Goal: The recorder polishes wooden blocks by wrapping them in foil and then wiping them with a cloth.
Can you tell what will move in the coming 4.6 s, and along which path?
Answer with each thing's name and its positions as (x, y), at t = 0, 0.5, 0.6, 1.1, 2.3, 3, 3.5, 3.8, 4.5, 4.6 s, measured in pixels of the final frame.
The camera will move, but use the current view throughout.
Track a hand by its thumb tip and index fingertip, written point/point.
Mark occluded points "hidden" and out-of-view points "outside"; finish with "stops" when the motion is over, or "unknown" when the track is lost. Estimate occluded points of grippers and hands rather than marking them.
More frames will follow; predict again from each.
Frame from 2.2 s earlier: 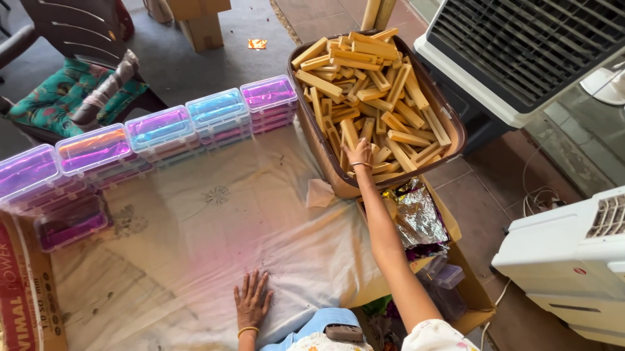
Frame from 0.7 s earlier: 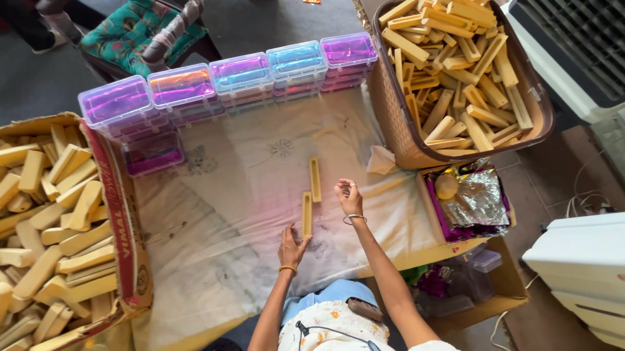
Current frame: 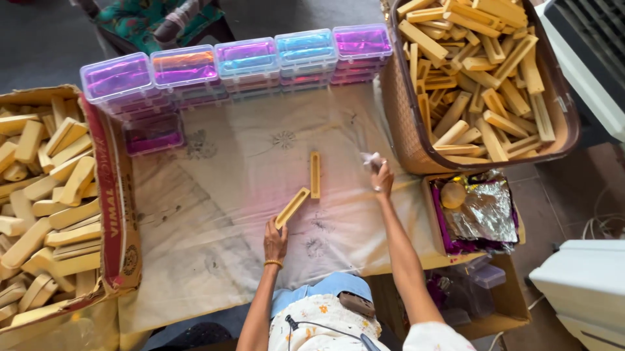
slotted wooden block: (292, 208) (295, 201) (293, 201) (296, 199) (286, 202) (292, 199) (296, 201) (289, 202) (281, 202) (282, 202)
small white cloth: (372, 160) (305, 202) (305, 201) (288, 209) (283, 204) (296, 202) (302, 201) (289, 208) (293, 213) (294, 214)
left hand: (285, 223)/(277, 214) (289, 216)/(282, 203) (290, 214)/(282, 202) (283, 208)/(276, 194) (280, 206)/(279, 191) (283, 199)/(280, 189) (288, 200)/(283, 192) (287, 206)/(283, 196) (270, 196)/(269, 192) (269, 196)/(269, 193)
right hand: (368, 164)/(373, 160) (308, 201)/(303, 197) (310, 200)/(304, 195) (293, 213)/(290, 202) (296, 200)/(292, 188) (305, 202)/(303, 194) (310, 204)/(306, 197) (298, 207)/(290, 194) stops

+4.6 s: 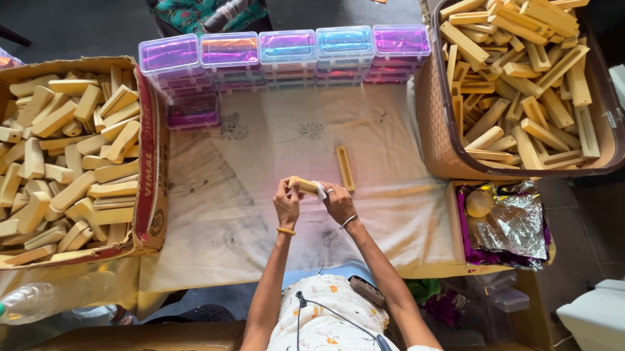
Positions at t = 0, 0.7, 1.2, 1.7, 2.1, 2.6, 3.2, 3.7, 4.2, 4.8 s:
slotted wooden block: (309, 186) (313, 183) (317, 185) (318, 192) (318, 181) (339, 183) (330, 191) (328, 196) stops
small white cloth: (321, 191) (335, 182) (338, 191) (341, 192) (353, 188) (329, 184) (325, 194) (351, 182) (344, 186) (345, 193)
left hand: (297, 178)/(297, 176) (297, 179)/(300, 177) (299, 181)/(302, 179) (312, 188)/(299, 170) (314, 194)/(304, 186) (328, 203)/(321, 188) (313, 196)/(326, 214) (312, 195)/(313, 207) (312, 190)/(311, 203) (321, 201)/(311, 192)
right hand: (322, 193)/(319, 181) (344, 177)/(340, 187) (345, 178)/(335, 186) (351, 178)/(340, 188) (359, 180)/(346, 176) (349, 177)/(336, 175) (340, 176)/(330, 179) (353, 172)/(346, 179) (336, 187)/(337, 176) (352, 177)/(350, 185)

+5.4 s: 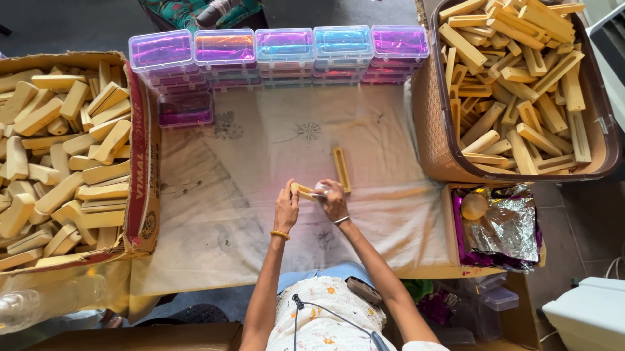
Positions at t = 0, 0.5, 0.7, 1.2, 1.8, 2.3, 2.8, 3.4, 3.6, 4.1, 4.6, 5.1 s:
slotted wooden block: (308, 192) (307, 192) (311, 192) (313, 194) (307, 189) (306, 194) (301, 185) (310, 190) (310, 185) (294, 195) (288, 185) (314, 211)
small white cloth: (321, 189) (316, 188) (324, 194) (327, 199) (319, 189) (326, 190) (324, 180) (320, 185) (319, 187) (297, 188) (301, 185) (308, 178)
left hand: (297, 189)/(293, 180) (300, 192)/(296, 179) (301, 192)/(298, 179) (304, 192)/(303, 179) (301, 192)/(301, 180) (292, 187)/(288, 184) (284, 180)/(286, 182) (294, 184)/(294, 178) (305, 189)/(305, 180) (277, 181)/(280, 178) (271, 175)/(274, 172) (300, 191)/(310, 187)
right hand: (318, 195)/(314, 190) (317, 194)/(316, 191) (318, 194)/(318, 191) (322, 194)/(326, 190) (313, 191)/(325, 185) (328, 187)/(330, 181) (317, 193)/(316, 182) (310, 194)/(310, 183) (313, 192)/(317, 179) (308, 196)/(304, 184) (307, 202)/(297, 184) (300, 201)/(297, 178)

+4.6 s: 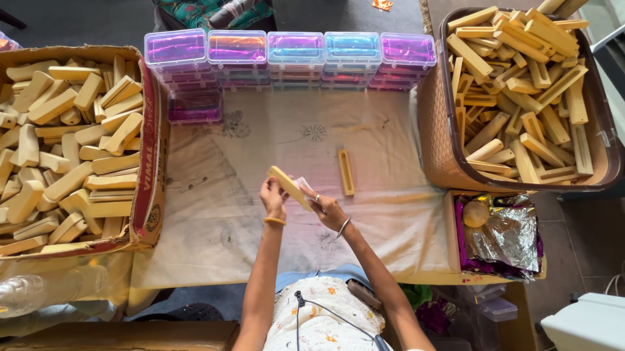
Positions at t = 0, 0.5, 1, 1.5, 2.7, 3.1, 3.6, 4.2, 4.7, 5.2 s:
slotted wooden block: (292, 188) (316, 215) (311, 213) (320, 208) (312, 200) (314, 202) (311, 200) stops
small white cloth: (305, 187) (312, 181) (315, 188) (326, 197) (343, 195) (302, 191) (297, 194) (309, 192) stops
left hand: (275, 177)/(279, 175) (303, 194)/(313, 191) (311, 200)/(316, 197) (325, 217)/(321, 203) (302, 203)/(297, 201) (296, 196)/(303, 201) (287, 191)/(305, 197) (288, 189)/(299, 192) stops
right hand: (310, 204)/(301, 187) (303, 203)/(301, 180) (309, 202)/(305, 184) (327, 190)/(325, 197) (337, 193)/(349, 189) (301, 207)/(297, 190) (301, 201)/(298, 187) (312, 199)/(309, 186) (318, 197)/(315, 185) (318, 196)/(314, 185)

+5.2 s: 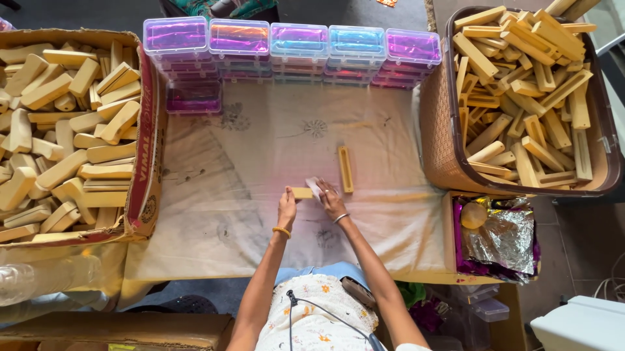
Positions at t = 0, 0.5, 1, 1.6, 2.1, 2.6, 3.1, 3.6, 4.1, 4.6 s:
slotted wooden block: (308, 193) (306, 186) (296, 181) (303, 192) (303, 192) (306, 200) (294, 182) (292, 198) (297, 202) (303, 206)
small white cloth: (314, 187) (307, 185) (311, 182) (309, 196) (313, 195) (322, 215) (308, 196) (310, 184) (308, 205) (310, 204)
left hand: (288, 186)/(297, 191) (296, 178)/(302, 185) (274, 175)/(287, 180) (295, 178)/(299, 188) (282, 177)/(293, 187) (292, 180)/(298, 190) (289, 183)/(294, 186) (288, 188)/(301, 196) (321, 219)/(310, 219) (312, 214)/(299, 199)
right hand: (318, 192)/(314, 181) (309, 186)/(311, 184) (302, 195)/(301, 179) (312, 184)/(309, 199) (297, 201)/(312, 188) (311, 218)/(307, 218) (299, 204)/(316, 193) (317, 191)/(318, 184) (310, 199)/(313, 199) (312, 196)/(315, 208)

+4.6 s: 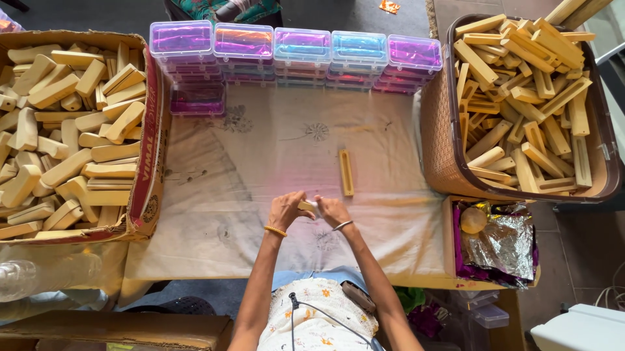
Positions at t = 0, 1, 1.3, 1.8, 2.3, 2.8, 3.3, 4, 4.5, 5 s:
slotted wooden block: (307, 207) (311, 199) (312, 198) (305, 195) (323, 193) (304, 194) (307, 195) (318, 193) (315, 195) (312, 196)
small white cloth: (313, 205) (322, 205) (318, 201) (326, 197) (347, 183) (311, 187) (315, 188) (328, 197) (315, 190) (326, 193)
left hand: (315, 215)/(303, 199) (306, 196)/(304, 185) (313, 200)/(312, 189) (288, 186)/(290, 187) (309, 194)/(306, 187) (301, 191)/(295, 186) (303, 193)/(300, 186) (312, 194)/(308, 181) (308, 196)/(306, 182) (302, 193)/(298, 182)
right hand: (316, 197)/(319, 209) (312, 214)/(316, 205) (304, 210)/(310, 202) (320, 201)/(330, 186) (357, 180)/(338, 190) (309, 197)/(315, 182) (316, 196)/(316, 190) (324, 195)/(325, 187) (315, 198)/(315, 189) (324, 199)/(325, 191)

